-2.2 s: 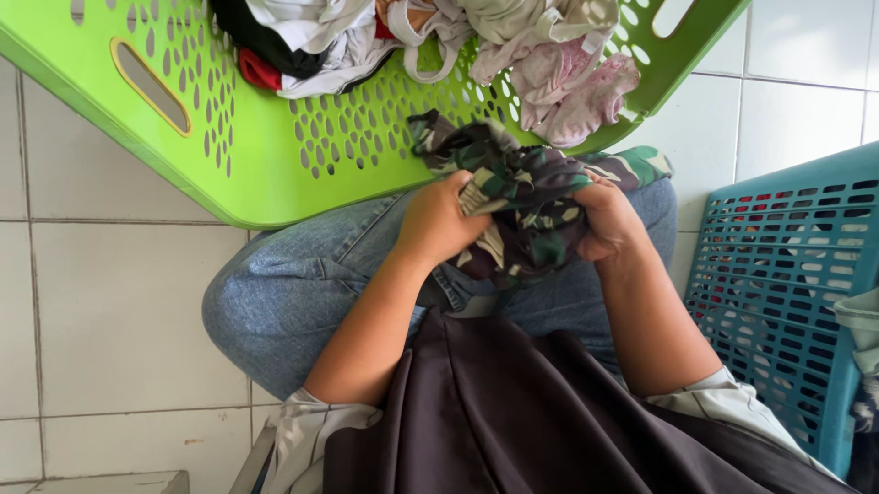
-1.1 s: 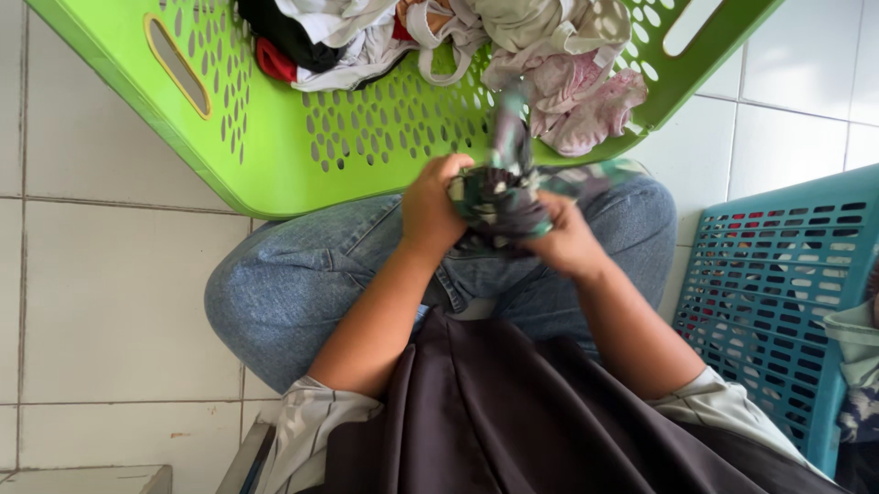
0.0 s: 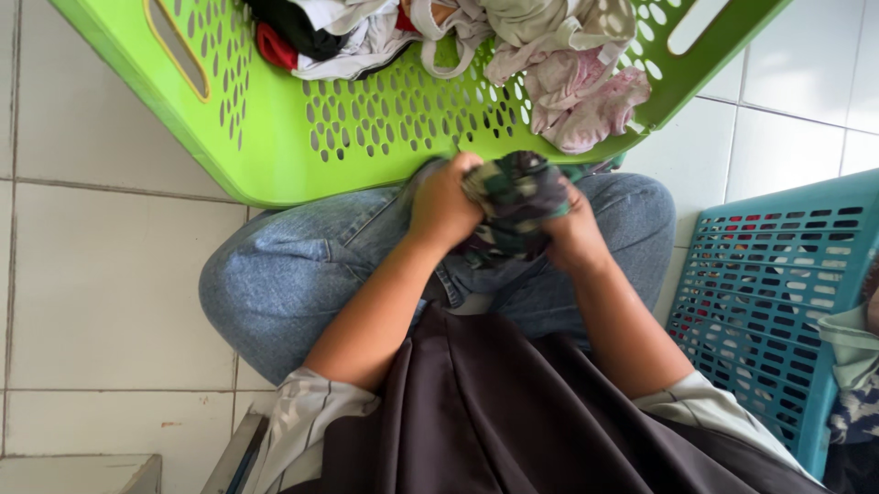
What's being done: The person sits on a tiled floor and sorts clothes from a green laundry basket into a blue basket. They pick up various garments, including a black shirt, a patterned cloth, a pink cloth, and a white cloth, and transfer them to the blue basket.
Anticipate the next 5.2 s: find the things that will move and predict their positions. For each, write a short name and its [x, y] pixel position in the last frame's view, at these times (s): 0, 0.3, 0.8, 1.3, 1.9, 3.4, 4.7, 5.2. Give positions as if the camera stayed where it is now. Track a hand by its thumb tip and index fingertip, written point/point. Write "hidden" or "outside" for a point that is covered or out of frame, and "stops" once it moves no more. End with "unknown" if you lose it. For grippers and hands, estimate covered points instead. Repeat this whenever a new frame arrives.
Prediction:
camouflage patterned garment: [516, 203] [497, 190] [504, 204] [520, 207] [487, 197] [484, 175] [557, 206] [511, 192]
left hand: [500, 199]/[488, 179] [501, 192]/[499, 174] [486, 191]/[481, 170] [511, 205]/[497, 171] [475, 212]/[493, 171] [438, 141]/[452, 130] [362, 105]/[394, 100] [380, 170]/[403, 154]
right hand: [533, 219]/[531, 181] [511, 194]/[522, 162] [506, 227]/[506, 202] [528, 221]/[524, 188] [504, 182]/[505, 143] [607, 170]/[597, 174] unknown

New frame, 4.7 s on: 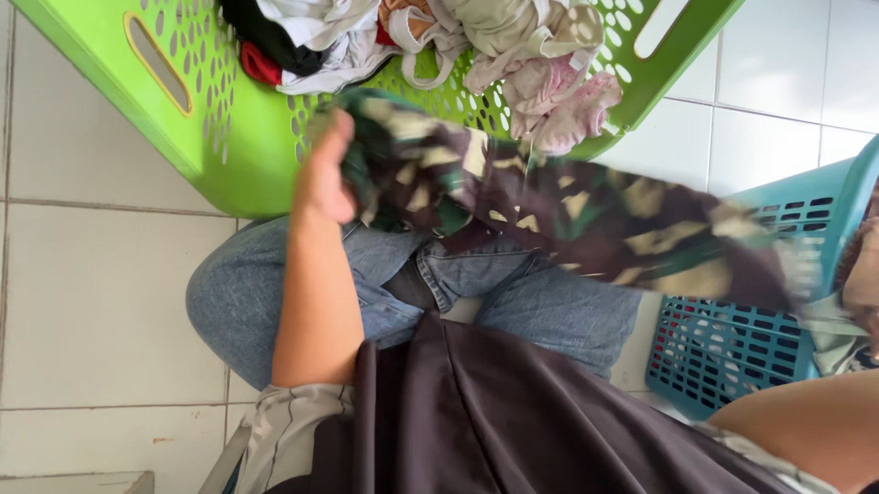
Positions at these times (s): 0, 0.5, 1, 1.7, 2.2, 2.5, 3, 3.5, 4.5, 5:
camouflage patterned garment: [536, 206] [489, 194] [876, 298] [815, 319] stops
pink patterned garment: [560, 103] [560, 103] [560, 103] [560, 103] [479, 128] [458, 143] [444, 160] [401, 149] stops
left hand: [342, 115]/[375, 110] [361, 177]/[384, 161] [425, 174]/[424, 153] [440, 178]/[439, 160] [460, 175]/[459, 162] [437, 181]/[448, 170] [384, 145]/[406, 133] [419, 164]/[428, 165] [481, 208]/[491, 164] [465, 185]/[464, 183]

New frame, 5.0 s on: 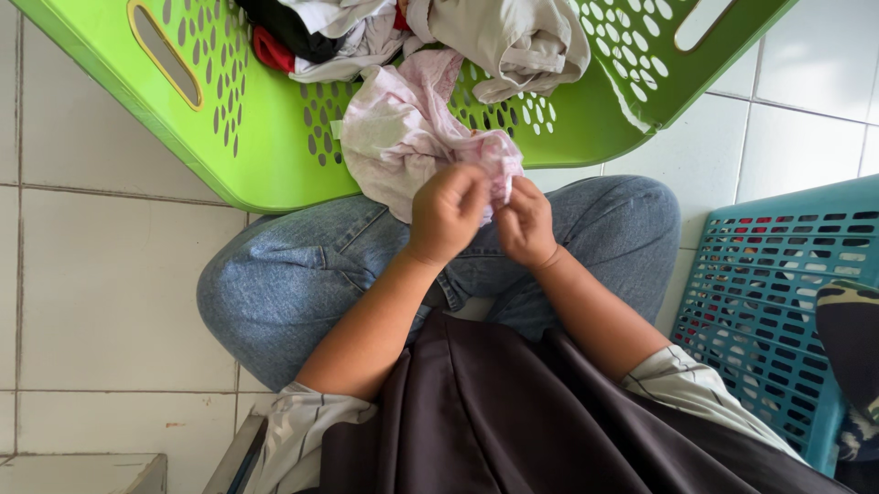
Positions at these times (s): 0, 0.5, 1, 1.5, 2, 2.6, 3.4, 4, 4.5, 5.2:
pink patterned garment: [419, 137] [507, 199] [497, 200] [526, 190] [568, 192] [504, 194] [539, 178] [523, 195] [522, 188] [481, 211]
left hand: [484, 181]/[483, 179] [425, 144]/[414, 131] [477, 212]/[494, 179] [482, 206]/[486, 180] [484, 200]/[493, 182] [432, 150]/[446, 132] [474, 193]/[474, 168] [506, 206]/[521, 177] [507, 201]/[521, 197] [482, 190]/[507, 167]
right hand: [508, 201]/[494, 193] [647, 144]/[615, 131] [616, 178]/[600, 178] [635, 175]/[623, 161] [663, 167]/[678, 142] [580, 262]/[565, 224] [594, 201]/[574, 166] [585, 177]/[533, 166] [535, 227]/[527, 179] [553, 173]/[562, 153]

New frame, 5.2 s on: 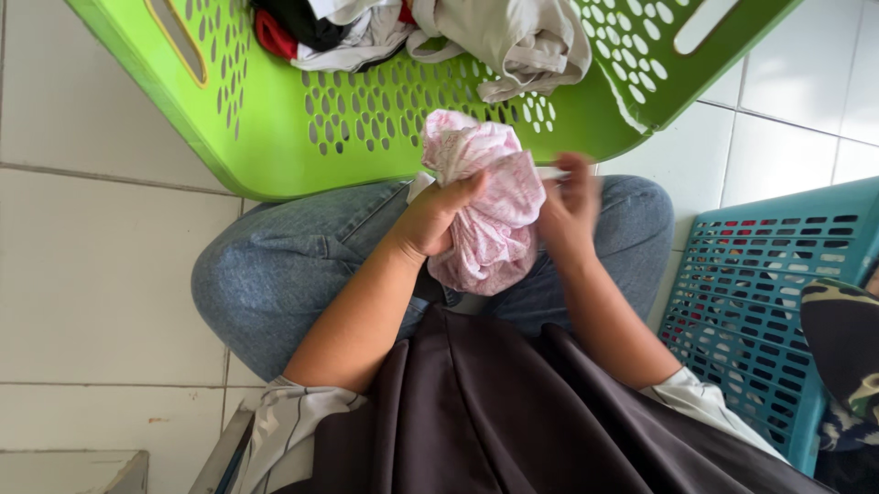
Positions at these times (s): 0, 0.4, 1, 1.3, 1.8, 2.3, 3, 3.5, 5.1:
pink patterned garment: [483, 203] [503, 196] [463, 179] [470, 178] [504, 190] [498, 186] [492, 208] [532, 193] hidden
left hand: [485, 182]/[509, 161] [470, 203]/[460, 187] [463, 171]/[488, 149] [456, 164]/[474, 140] [499, 206]/[511, 160] [528, 246]/[536, 203] [487, 188]/[531, 185] [452, 162]/[479, 153] [414, 144]/[422, 133]
right hand: [553, 169]/[561, 151] [767, 118]/[740, 115] [486, 235]/[469, 179] [554, 166]/[552, 145] [617, 153]/[575, 140] [591, 144]/[574, 143] [521, 177]/[501, 168] [777, 123]/[771, 118] [844, 263]/[862, 252]

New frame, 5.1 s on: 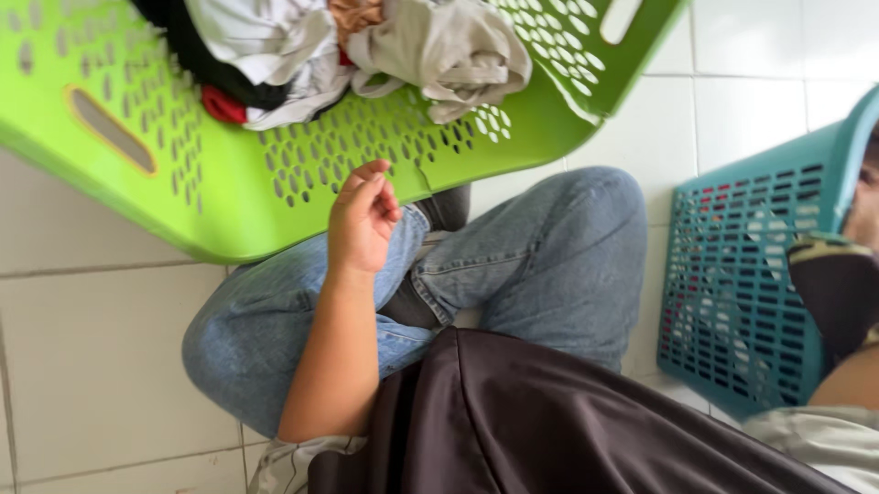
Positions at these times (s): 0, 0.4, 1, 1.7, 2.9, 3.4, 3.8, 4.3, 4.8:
cream white garment: [446, 55] [446, 55] [415, 157] [461, 110] [415, 174] [502, 213] [475, 192] [511, 262] [432, 224]
left hand: [376, 179]/[382, 166] [393, 180]/[398, 172] [406, 182]/[389, 160] [326, 166]/[315, 152] [341, 220]/[342, 221] [603, 376]/[597, 358] [528, 247]/[505, 212] [603, 410]/[629, 396] [343, 192]/[346, 196]
right hand: [831, 204]/[847, 189] [514, 101]/[513, 82] [444, 267]/[430, 261] [525, 110]/[516, 108] [502, 142]/[497, 136] [477, 154]/[465, 131] [462, 154]/[442, 134] [444, 190]/[417, 179] [459, 225]/[436, 226]

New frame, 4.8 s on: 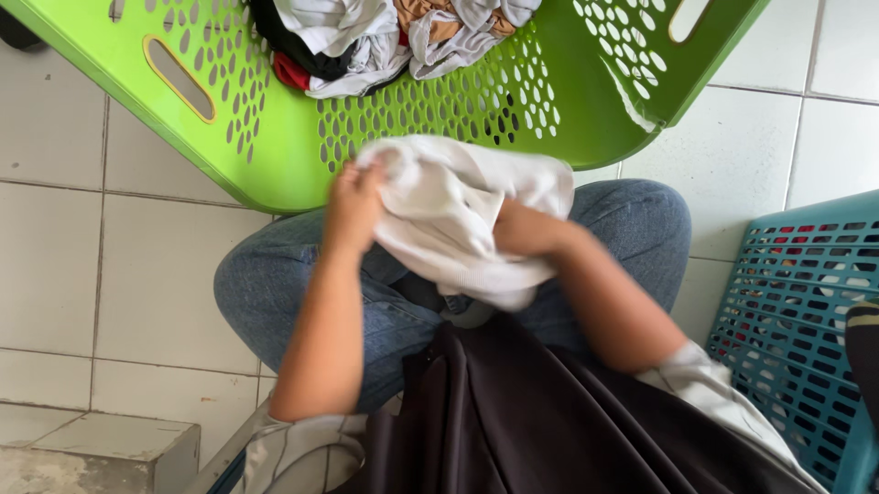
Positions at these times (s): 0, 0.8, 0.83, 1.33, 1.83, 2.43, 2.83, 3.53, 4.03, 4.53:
cream white garment: [464, 213] [538, 246] [538, 246] [828, 174] hidden hidden hidden hidden hidden hidden
orange and white garment: [459, 30] [459, 30] [459, 30] [459, 30] [459, 30] outside [415, 91] [446, 166] [419, 169] [420, 163]
left hand: [382, 167]/[387, 172] [352, 163]/[339, 140] [359, 161]/[345, 138] [377, 167]/[372, 149] [400, 175]/[397, 155] [413, 171]/[411, 157] [401, 165]/[369, 118] [402, 177]/[416, 163] [320, 198]/[352, 158] [440, 204]/[430, 161]

